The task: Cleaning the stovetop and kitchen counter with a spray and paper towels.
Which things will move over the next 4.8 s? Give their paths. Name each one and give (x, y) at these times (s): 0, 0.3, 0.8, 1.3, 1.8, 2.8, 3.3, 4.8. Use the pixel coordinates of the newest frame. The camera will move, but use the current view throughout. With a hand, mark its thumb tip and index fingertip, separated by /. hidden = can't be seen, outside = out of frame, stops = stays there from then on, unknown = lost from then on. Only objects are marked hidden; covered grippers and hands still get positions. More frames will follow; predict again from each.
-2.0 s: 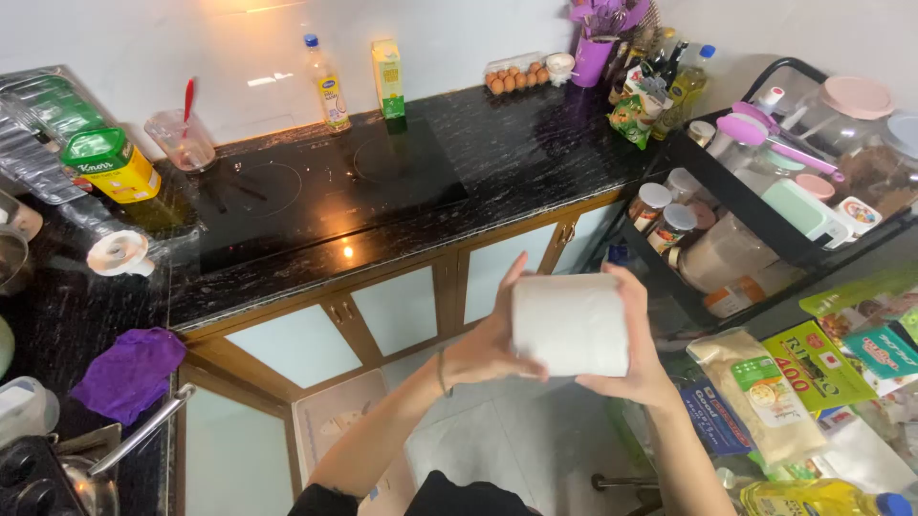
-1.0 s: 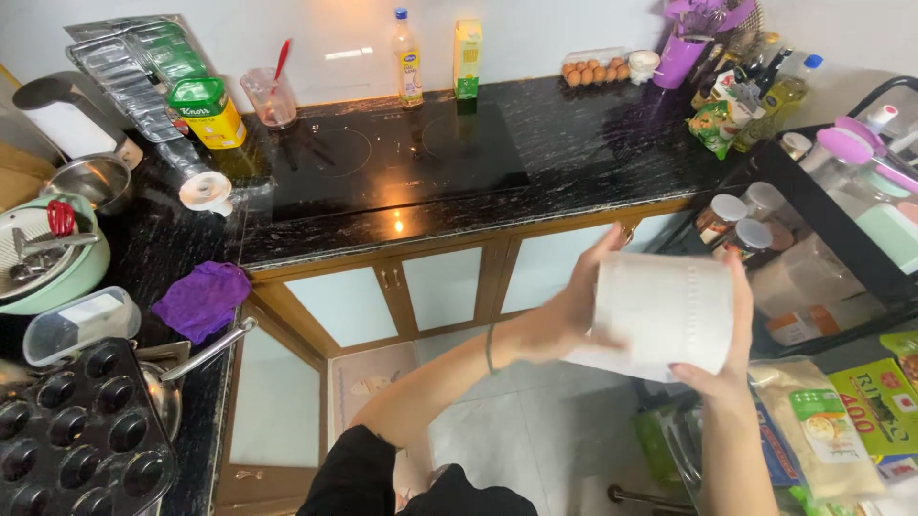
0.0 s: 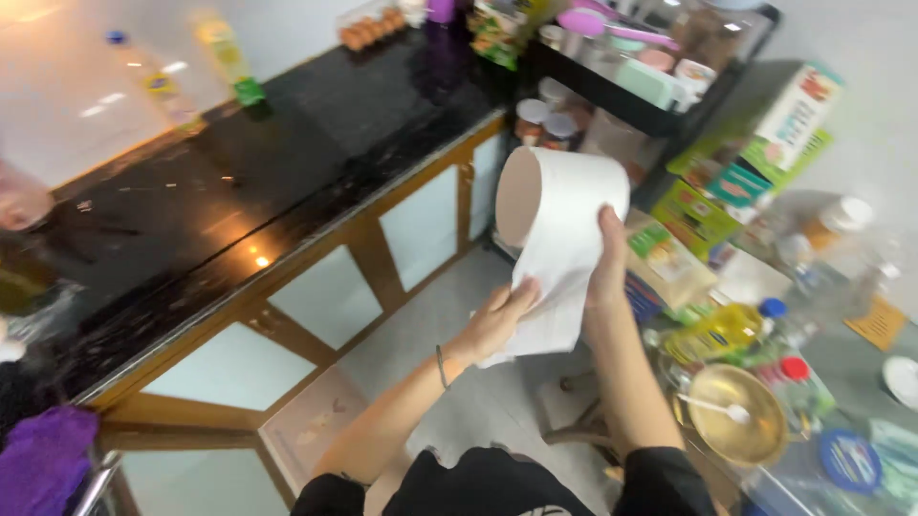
white paper towel roll: (562, 198) (617, 282) (626, 323) (624, 338) hidden hidden hidden hidden
white paper towel sheet: (545, 312) (563, 394) (506, 329) (387, 327) (302, 438) outside outside outside
left hand: (533, 290)/(548, 299) (577, 402)/(576, 401) (500, 298)/(509, 298) (324, 260)/(330, 265) (300, 445)/(271, 425) outside outside outside
right hand: (601, 222)/(587, 211) (640, 293)/(634, 278) (604, 342)/(659, 351) (442, 373)/(428, 363) (308, 403)/(296, 400) outside outside outside

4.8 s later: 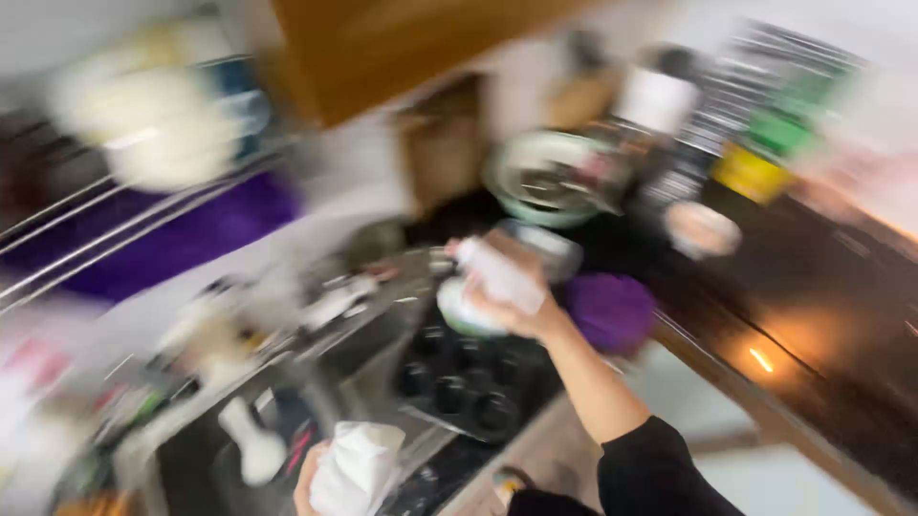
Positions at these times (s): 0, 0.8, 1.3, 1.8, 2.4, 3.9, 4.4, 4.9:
white paper towel sheet: (354, 467) hidden hidden (858, 413) outside hidden hidden (423, 475)
white spray bottle with green label: (479, 295) outside outside outside outside (630, 290) (333, 250) (352, 301)
right hand: (463, 296)/(459, 261) (909, 445)/(905, 448) outside outside outside (573, 245)/(564, 213) (320, 241)/(314, 200) (375, 280)/(370, 262)

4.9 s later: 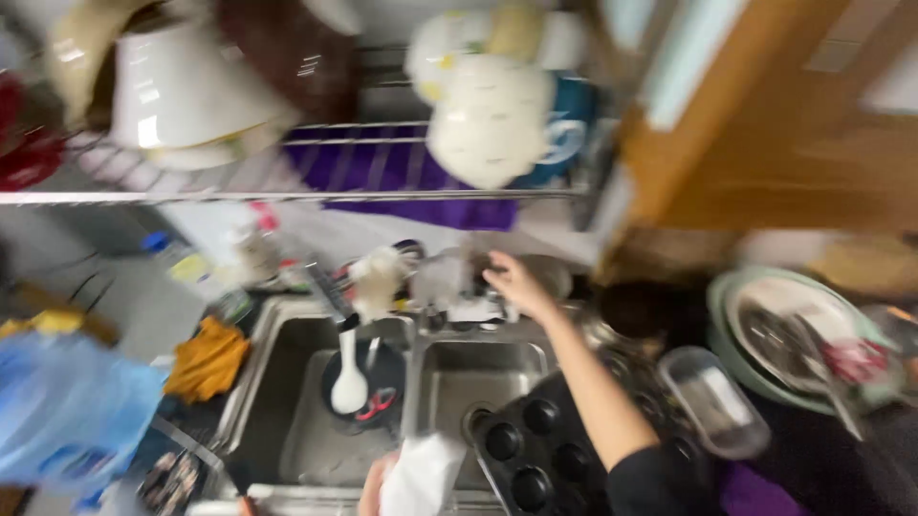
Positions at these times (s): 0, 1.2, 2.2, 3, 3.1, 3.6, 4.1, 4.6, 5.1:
white paper towel sheet: (422, 476) outside outside outside hidden outside outside hidden hidden
left hand: (403, 513)/(403, 491) outside outside outside outside outside outside outside outside
right hand: (487, 274)/(493, 253) outside outside outside outside outside outside unknown

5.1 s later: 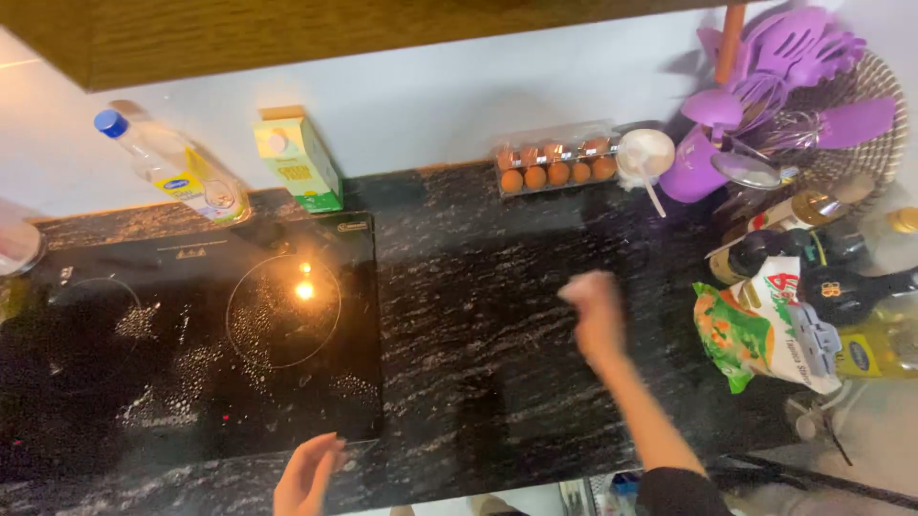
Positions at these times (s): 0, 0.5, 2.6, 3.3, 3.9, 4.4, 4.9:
white paper towel sheet: (584, 288) (467, 214) (389, 302) (529, 361) (571, 418) (298, 485) (660, 377)
left hand: (330, 458)/(333, 439) (321, 456)/(321, 443) outside (238, 474)/(245, 457) (219, 485)/(230, 469) (226, 491)/(237, 473) (235, 493)/(245, 474)
right hand: (575, 294)/(567, 295) (469, 220)/(460, 211) (411, 310)/(382, 301) (525, 381)/(515, 362) (560, 430)/(558, 406) (335, 481)/(326, 466) (651, 380)/(662, 358)

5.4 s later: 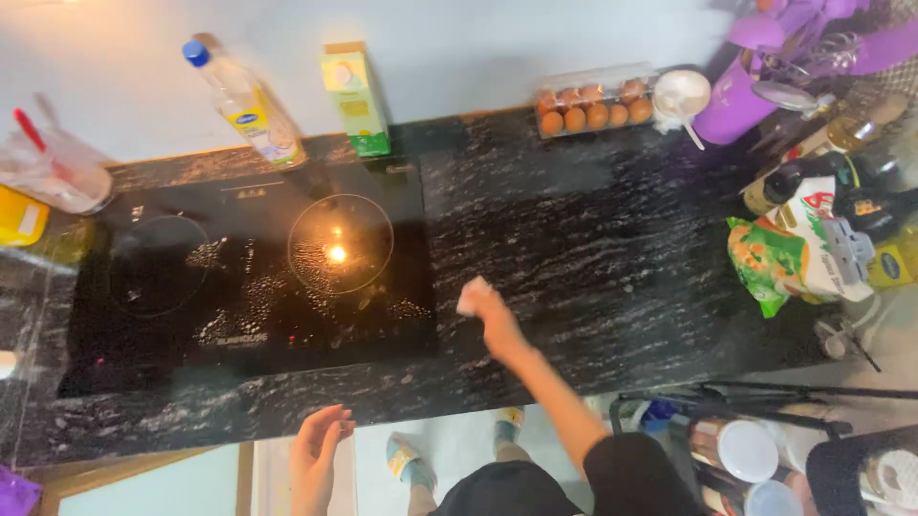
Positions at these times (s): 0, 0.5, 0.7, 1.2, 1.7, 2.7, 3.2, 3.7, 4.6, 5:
white paper towel sheet: (472, 297) (423, 369) (436, 333) (376, 324) (352, 317) (195, 309) (182, 323) (248, 368) (288, 347) (332, 360)
left hand: (337, 427)/(339, 411) (317, 423)/(320, 406) (292, 449)/(295, 431) (342, 383)/(345, 361) (306, 346)/(307, 342) outside outside (57, 365)/(51, 337) (254, 354)/(239, 322) (311, 436)/(300, 392)
right hand: (482, 308)/(468, 295) (432, 365)/(416, 350) (450, 329)/(435, 318) (394, 312)/(369, 314) (387, 300)/(366, 291) (299, 301)/(289, 294) (334, 294)/(302, 287) (327, 322)/(313, 311) (356, 270)/(300, 337) (382, 339)/(353, 331)

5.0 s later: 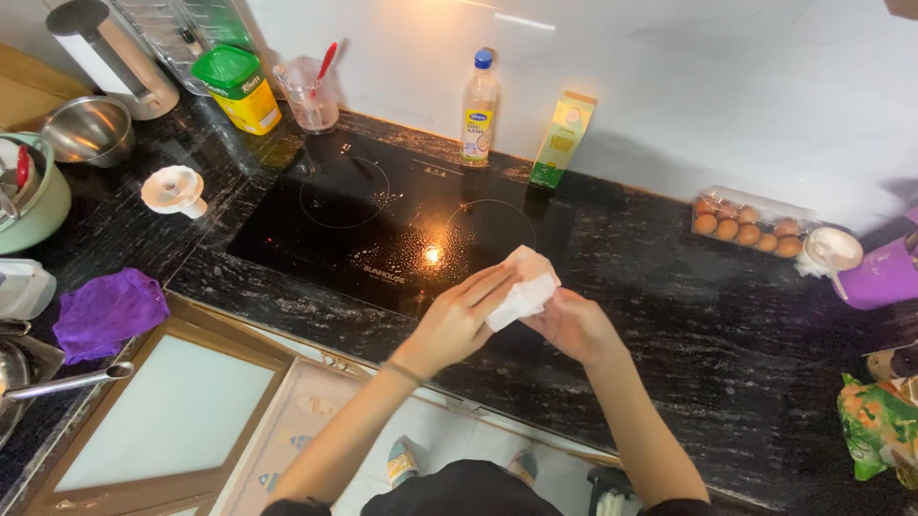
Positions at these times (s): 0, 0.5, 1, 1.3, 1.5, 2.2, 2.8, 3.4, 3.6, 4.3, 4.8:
white paper towel sheet: (524, 287) (571, 297) (566, 194) (556, 234) (537, 305) (544, 193) (482, 344) (561, 198) (546, 239) (559, 221) (551, 192)
left hand: (496, 328)/(520, 289) (536, 345)/(521, 303) (449, 406)/(430, 388) (467, 360)/(451, 341) (480, 351)/(467, 333) (423, 391)/(407, 372) (427, 356)/(415, 339) (395, 313)/(374, 300) stops
right hand: (558, 292)/(524, 281) (579, 292)/(570, 284) (574, 208)/(568, 185) (552, 253)/(547, 231) (538, 322)/(528, 305) (544, 196)/(547, 189) (487, 339)/(484, 339) (570, 217)/(559, 195) (550, 250)/(544, 230) (563, 242)/(561, 218) (551, 211)/(539, 189)

